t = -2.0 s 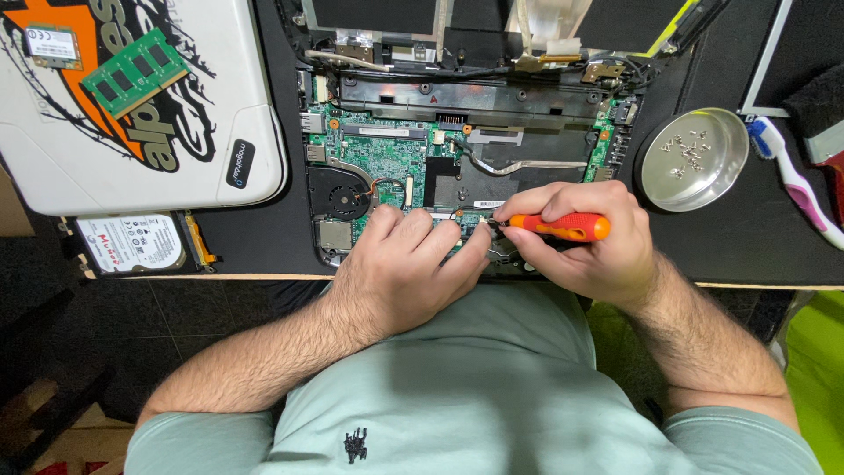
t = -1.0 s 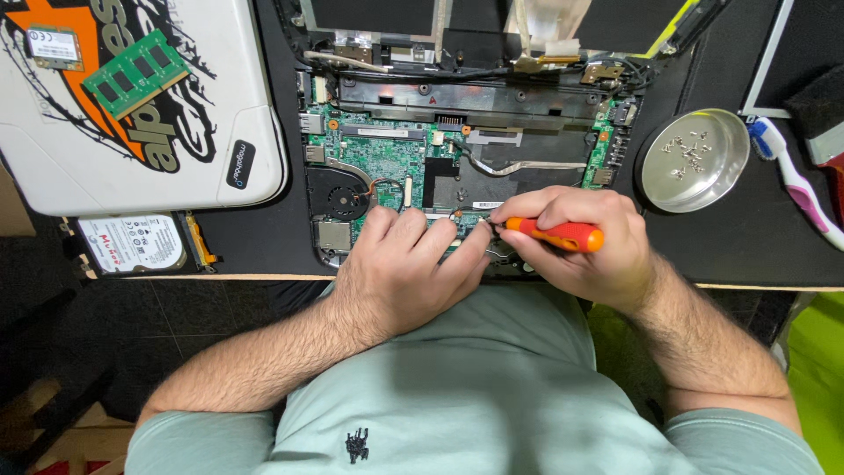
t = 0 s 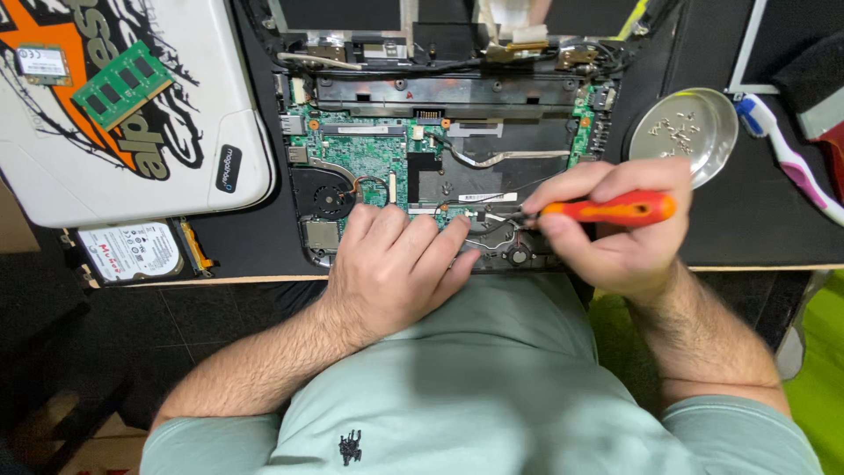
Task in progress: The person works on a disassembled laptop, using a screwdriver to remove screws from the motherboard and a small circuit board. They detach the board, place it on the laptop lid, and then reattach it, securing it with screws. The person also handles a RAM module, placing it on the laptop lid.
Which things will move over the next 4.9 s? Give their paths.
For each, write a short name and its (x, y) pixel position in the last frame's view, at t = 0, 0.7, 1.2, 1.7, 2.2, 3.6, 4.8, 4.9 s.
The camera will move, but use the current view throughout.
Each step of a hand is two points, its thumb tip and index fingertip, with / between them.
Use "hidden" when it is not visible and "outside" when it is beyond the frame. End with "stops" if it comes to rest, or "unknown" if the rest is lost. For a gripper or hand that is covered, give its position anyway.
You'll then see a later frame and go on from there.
orange and red screwdriver: (599, 211) (617, 227) (609, 223) (618, 223) (607, 227) (600, 234) stops
left hand: (477, 252)/(465, 221) (508, 212)/(501, 222) (506, 218)/(501, 226) (510, 205)/(499, 222) (509, 207)/(501, 216) stops
right hand: (542, 219)/(600, 199) (569, 221)/(630, 209) (563, 216)/(619, 206) (569, 219)/(625, 209) (560, 220)/(615, 212) (546, 228)/(602, 223) stops

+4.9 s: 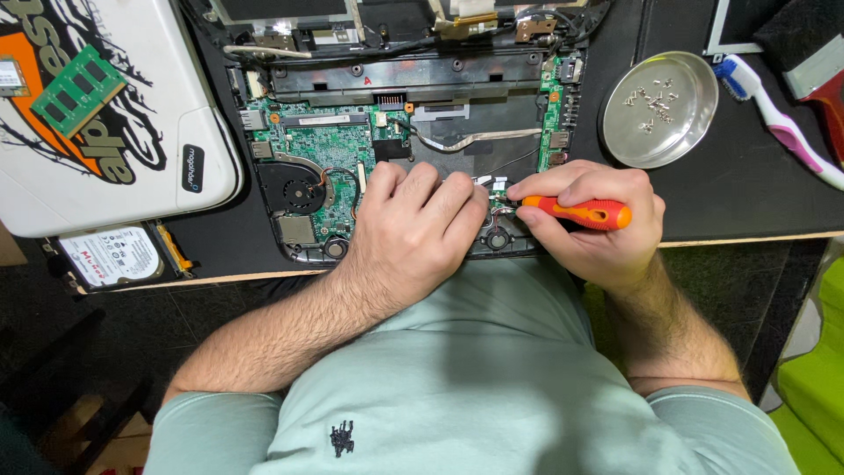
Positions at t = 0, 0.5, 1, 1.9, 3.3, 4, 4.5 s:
orange and red screwdriver: (571, 210) (580, 208) (575, 210) (571, 212) (574, 211) (604, 196) (600, 198)
left hand: (473, 184)/(470, 196) (482, 181)/(471, 204) (490, 195)/(481, 198) (489, 207)/(486, 205) (498, 211)/(488, 210) (332, 254)/(309, 275) (383, 262)/(364, 239)
right hand: (518, 206)/(572, 199) (528, 202)/(584, 195) (523, 204)/(578, 197) (520, 202)/(571, 198) (525, 201)/(579, 198) (556, 200)/(615, 175) (558, 195)/(613, 173)

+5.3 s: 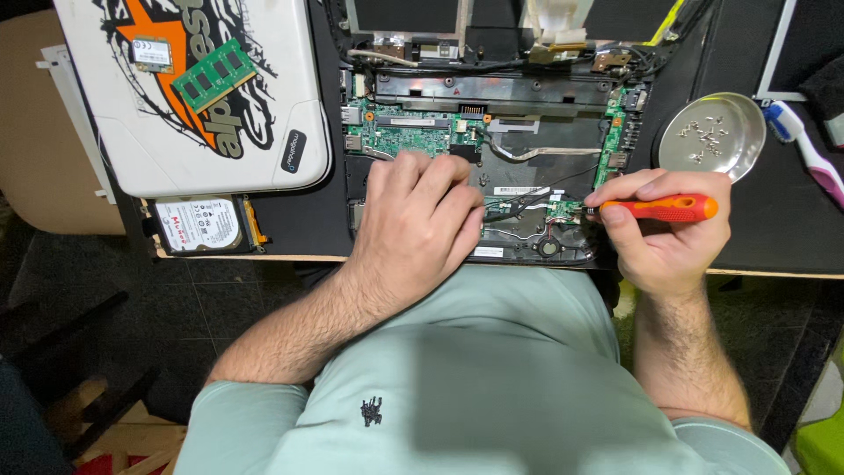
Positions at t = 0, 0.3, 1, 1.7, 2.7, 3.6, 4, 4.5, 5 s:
orange and red screwdriver: (650, 208) (688, 225) (682, 206) (700, 209) stops
green RAM module: (214, 75) (214, 75) (214, 75) (214, 75) (429, 216) (405, 151) (399, 141) stops
left hand: (479, 201)/(469, 203) (478, 241)/(462, 240) (462, 267)/(431, 265) (405, 249)/(385, 258) (421, 224)/(409, 214) (373, 161)/(378, 162) (371, 150)/(378, 158) (372, 147)/(378, 155) (385, 147)/(375, 146)
right hand: (607, 207)/(654, 193) (688, 234)/(692, 207) (677, 200)/(688, 220) (670, 217)/(685, 233) (434, 223)/(434, 209) (440, 165)/(440, 173) (437, 154)/(436, 166) (441, 147)/(439, 162) (438, 145)/(432, 150)

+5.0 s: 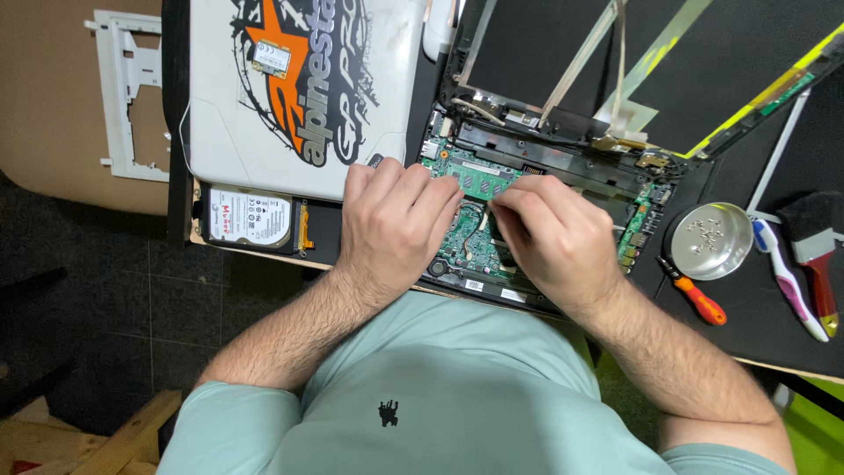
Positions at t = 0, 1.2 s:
left hand: (459, 188)/(453, 185) (440, 206)/(430, 213)
right hand: (501, 196)/(497, 199) (489, 228)/(487, 231)

